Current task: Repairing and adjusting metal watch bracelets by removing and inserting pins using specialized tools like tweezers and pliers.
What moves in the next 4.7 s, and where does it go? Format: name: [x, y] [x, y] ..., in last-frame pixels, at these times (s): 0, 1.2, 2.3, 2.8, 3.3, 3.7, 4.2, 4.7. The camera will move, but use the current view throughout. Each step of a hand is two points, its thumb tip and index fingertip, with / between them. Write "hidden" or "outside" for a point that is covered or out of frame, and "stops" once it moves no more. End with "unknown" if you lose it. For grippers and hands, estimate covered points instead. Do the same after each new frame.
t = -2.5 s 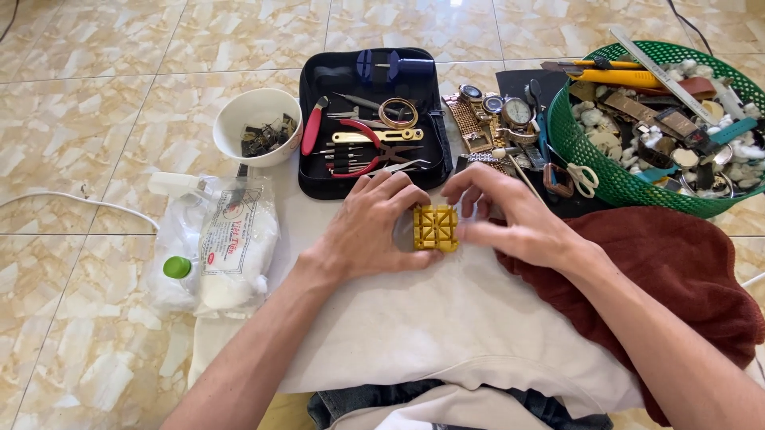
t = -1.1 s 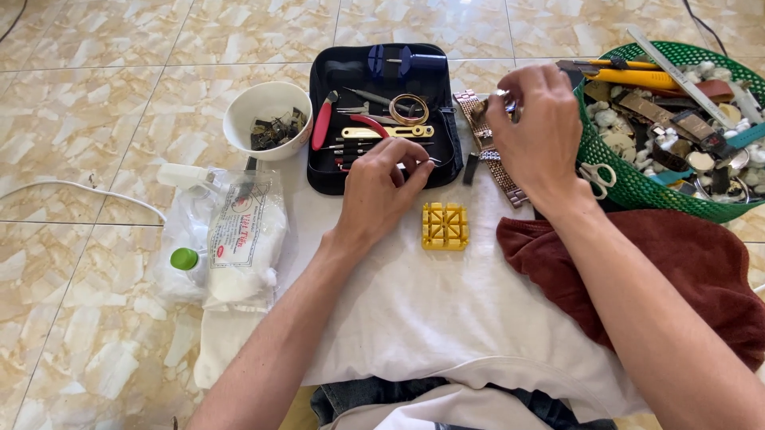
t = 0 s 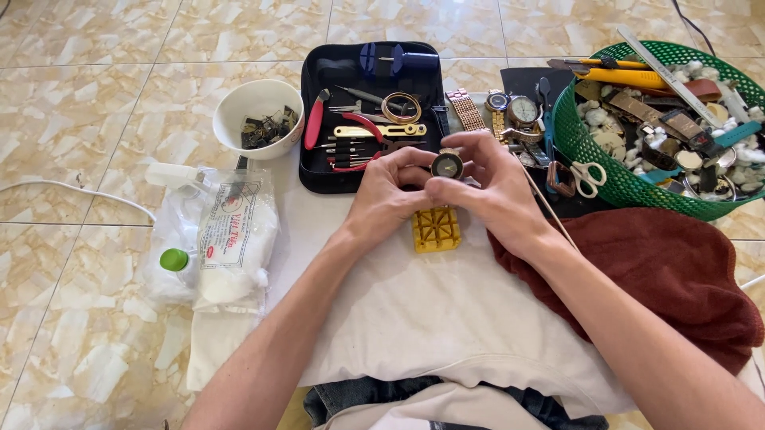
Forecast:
left hand: [451, 198]/[443, 163] [459, 198]/[453, 156] [433, 160]/[435, 146] [432, 162]/[438, 152] [425, 159]/[435, 152] [443, 176]/[435, 146] [444, 181]/[436, 153] [443, 179]/[435, 153]
right hand: [430, 191]/[448, 143] [473, 136]/[465, 144] [444, 182]/[463, 143] [444, 175]/[460, 138] [467, 151]/[458, 139] [459, 151]/[452, 154] [462, 151]/[454, 173] [463, 150]/[456, 171]

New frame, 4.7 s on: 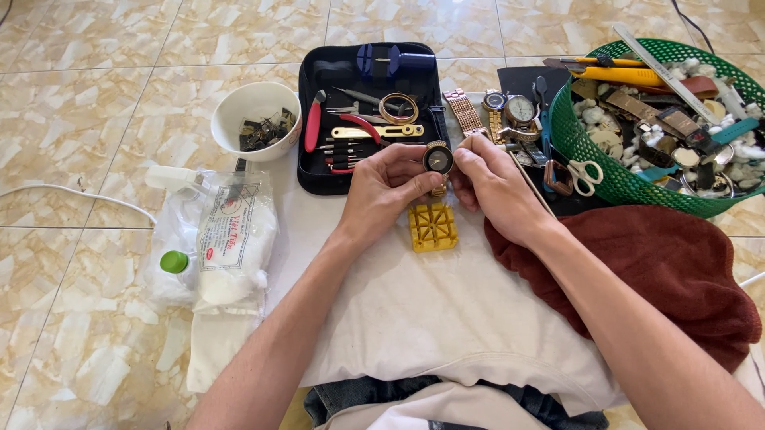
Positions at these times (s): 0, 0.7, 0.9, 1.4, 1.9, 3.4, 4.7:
gold bracelet watch with black dial: [439, 161] [439, 169] [439, 176] [434, 170] [440, 179] [425, 177] [432, 161]
left hand: [440, 178]/[433, 151] [440, 180]/[440, 158] [442, 187]/[442, 164] [430, 171]/[434, 156] [442, 185]/[443, 167] [431, 145]/[434, 189] [421, 148]/[421, 142]
right hand: [460, 149]/[454, 169] [447, 161]/[450, 155] [445, 164]/[458, 167] [451, 154]/[447, 154] [446, 155]/[459, 171] [439, 165]/[438, 150] [456, 148]/[452, 145]

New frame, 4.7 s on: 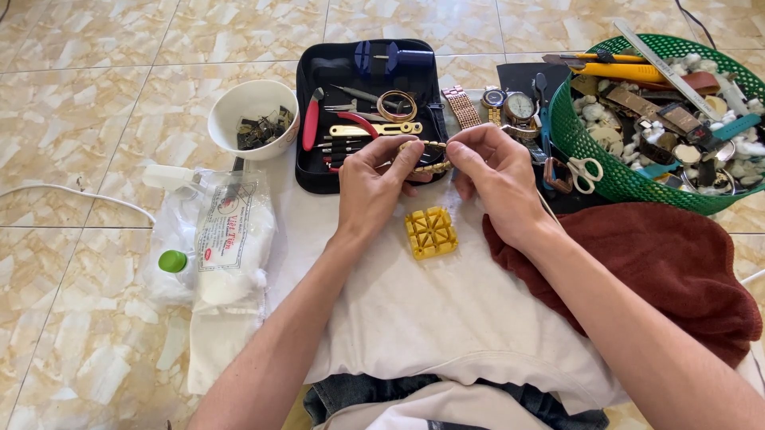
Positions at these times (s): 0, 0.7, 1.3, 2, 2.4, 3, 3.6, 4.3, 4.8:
gold bracelet watch with black dial: [430, 159] [426, 155] [431, 154] [429, 153] [439, 159] [449, 158] [453, 160] [461, 158] [428, 147]
left hand: [420, 146]/[420, 140] [410, 134]/[425, 137] [418, 144]/[429, 135] [412, 147]/[418, 134] [431, 157]/[435, 142] [436, 161]/[439, 138] [431, 158]/[437, 127] [435, 161]/[444, 131] [429, 166]/[415, 146]
right hand: [454, 146]/[451, 143] [431, 174]/[433, 135] [442, 155]/[442, 135] [449, 144]/[451, 126] [435, 172]/[449, 146] [449, 155]/[466, 140] [467, 139]/[474, 132] [468, 135]/[471, 138] [453, 167]/[459, 124]

